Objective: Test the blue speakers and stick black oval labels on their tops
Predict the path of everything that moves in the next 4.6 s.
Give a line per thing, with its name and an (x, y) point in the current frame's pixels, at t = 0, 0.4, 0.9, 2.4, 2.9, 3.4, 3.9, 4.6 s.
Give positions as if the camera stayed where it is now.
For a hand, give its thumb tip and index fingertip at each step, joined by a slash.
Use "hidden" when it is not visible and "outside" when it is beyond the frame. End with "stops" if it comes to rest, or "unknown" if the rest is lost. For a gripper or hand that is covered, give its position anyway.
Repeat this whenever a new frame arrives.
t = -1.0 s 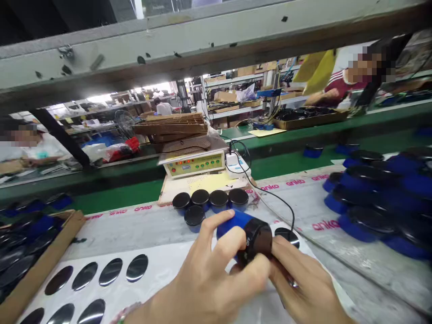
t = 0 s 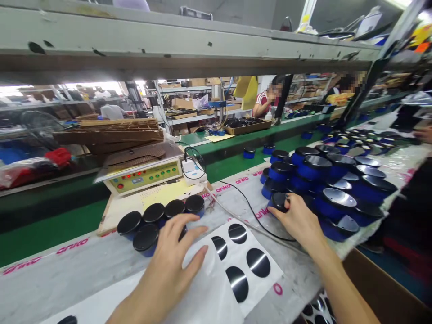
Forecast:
black test cable: (250, 207) (224, 209) (238, 205) hidden (242, 207) (245, 202) stops
blue speaker with black top: (177, 232) (167, 235) (167, 235) (167, 235) (171, 234) (173, 233) (172, 233) (167, 235)
blue speaker with black top: (279, 203) (204, 250) (178, 260) (193, 262) (184, 241) (198, 228) stops
left hand: (201, 245)/(210, 231) (192, 222)/(221, 233) (177, 258)/(188, 224) (191, 286)/(213, 281) (190, 249)/(188, 217) (184, 251)/(182, 222) (153, 271)/(156, 253) (155, 251)/(146, 225)
right hand: (269, 207)/(282, 204) (237, 239)/(242, 249) (215, 258)/(212, 263) unknown

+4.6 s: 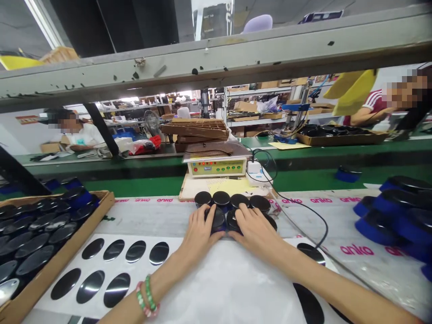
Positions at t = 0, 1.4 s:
black test cable: (323, 221) (267, 194)
blue speaker with black top: (203, 199) (213, 202)
blue speaker with black top: (216, 219) (217, 233)
left hand: (220, 230)/(216, 205) (227, 213)/(220, 179)
right hand: (233, 231)/(237, 223) (217, 196)/(216, 192)

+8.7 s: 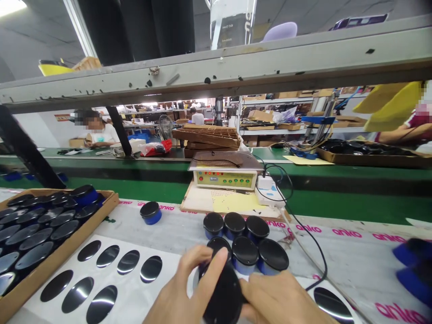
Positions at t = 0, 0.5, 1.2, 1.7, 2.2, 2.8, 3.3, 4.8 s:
black test cable: hidden hidden (364, 246) (347, 244) (349, 246) (316, 245) (316, 244) (288, 224)
blue speaker with black top: (245, 254) (245, 254) (245, 254) (245, 254) (245, 254) (245, 254) (255, 251) (199, 227)
blue speaker with black top: (273, 257) (273, 257) (271, 258) (285, 253) (283, 256) stops
blue speaker with black top: (257, 229) (257, 229) (257, 229) (257, 229) (260, 223) (249, 254) hidden (135, 233)
blue speaker with black top: hidden hidden (185, 233) (196, 237) stops

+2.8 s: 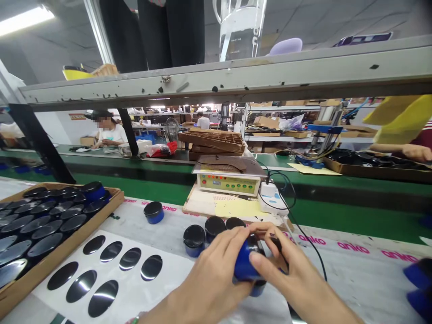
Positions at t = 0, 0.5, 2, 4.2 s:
black test cable: (315, 252) (317, 253) (289, 230) (327, 253)
blue speaker with black top: (257, 287) (255, 257) (200, 228) (160, 222)
blue speaker with black top: (248, 259) hidden (138, 230) (138, 230)
white sheet of black oval labels: (105, 274) (105, 274) (105, 274) (142, 306)
right hand: (257, 247)/(253, 231) (253, 257)/(261, 254) (233, 241)/(239, 224) (256, 274)/(244, 258)

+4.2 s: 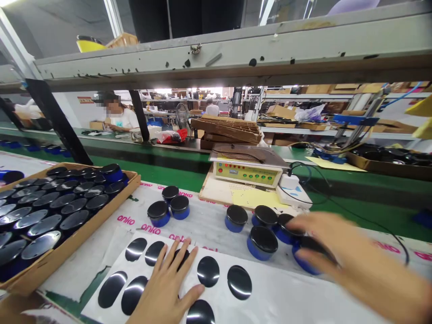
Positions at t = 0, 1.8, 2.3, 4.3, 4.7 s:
blue speaker with black top: (180, 207) (251, 320) (253, 314) hidden (175, 171)
white sheet of black oval labels: (172, 283) (189, 263) stops
black oval label: (240, 282) hidden (258, 322) hidden hidden
left hand: (195, 282)/(197, 247) outside/(243, 277) outside/(247, 283) (192, 171)/(189, 165) (270, 241)/(259, 220)

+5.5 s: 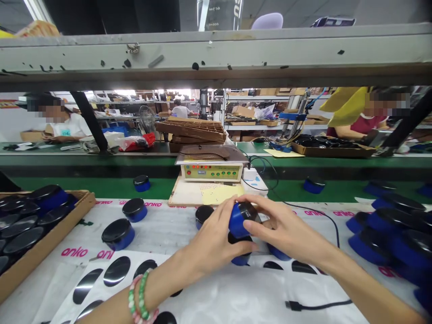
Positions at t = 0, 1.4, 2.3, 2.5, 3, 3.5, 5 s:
blue speaker with black top: (135, 210) (135, 210) (135, 210) (135, 210) (135, 210) (133, 208) (163, 223)
blue speaker with black top: (204, 217) (229, 210) hidden hidden (240, 210) stops
blue speaker with black top: (242, 219) (144, 224) (144, 224) (144, 224) (144, 224) (142, 224) (198, 219)
blue speaker with black top: (240, 255) (208, 227) (203, 245) (192, 244) (174, 240) (177, 238) (209, 240)
left hand: (252, 244)/(240, 199) (213, 239)/(210, 206) (213, 260)/(208, 221) (196, 255)/(190, 221) (173, 251)/(169, 224) (150, 231)/(145, 211) (155, 276)/(160, 251)
right hand: (248, 218)/(237, 198) (228, 213)/(221, 202) (200, 236)/(197, 227) (194, 230)/(191, 217) (239, 219)/(236, 202) (177, 256)/(165, 236) outside

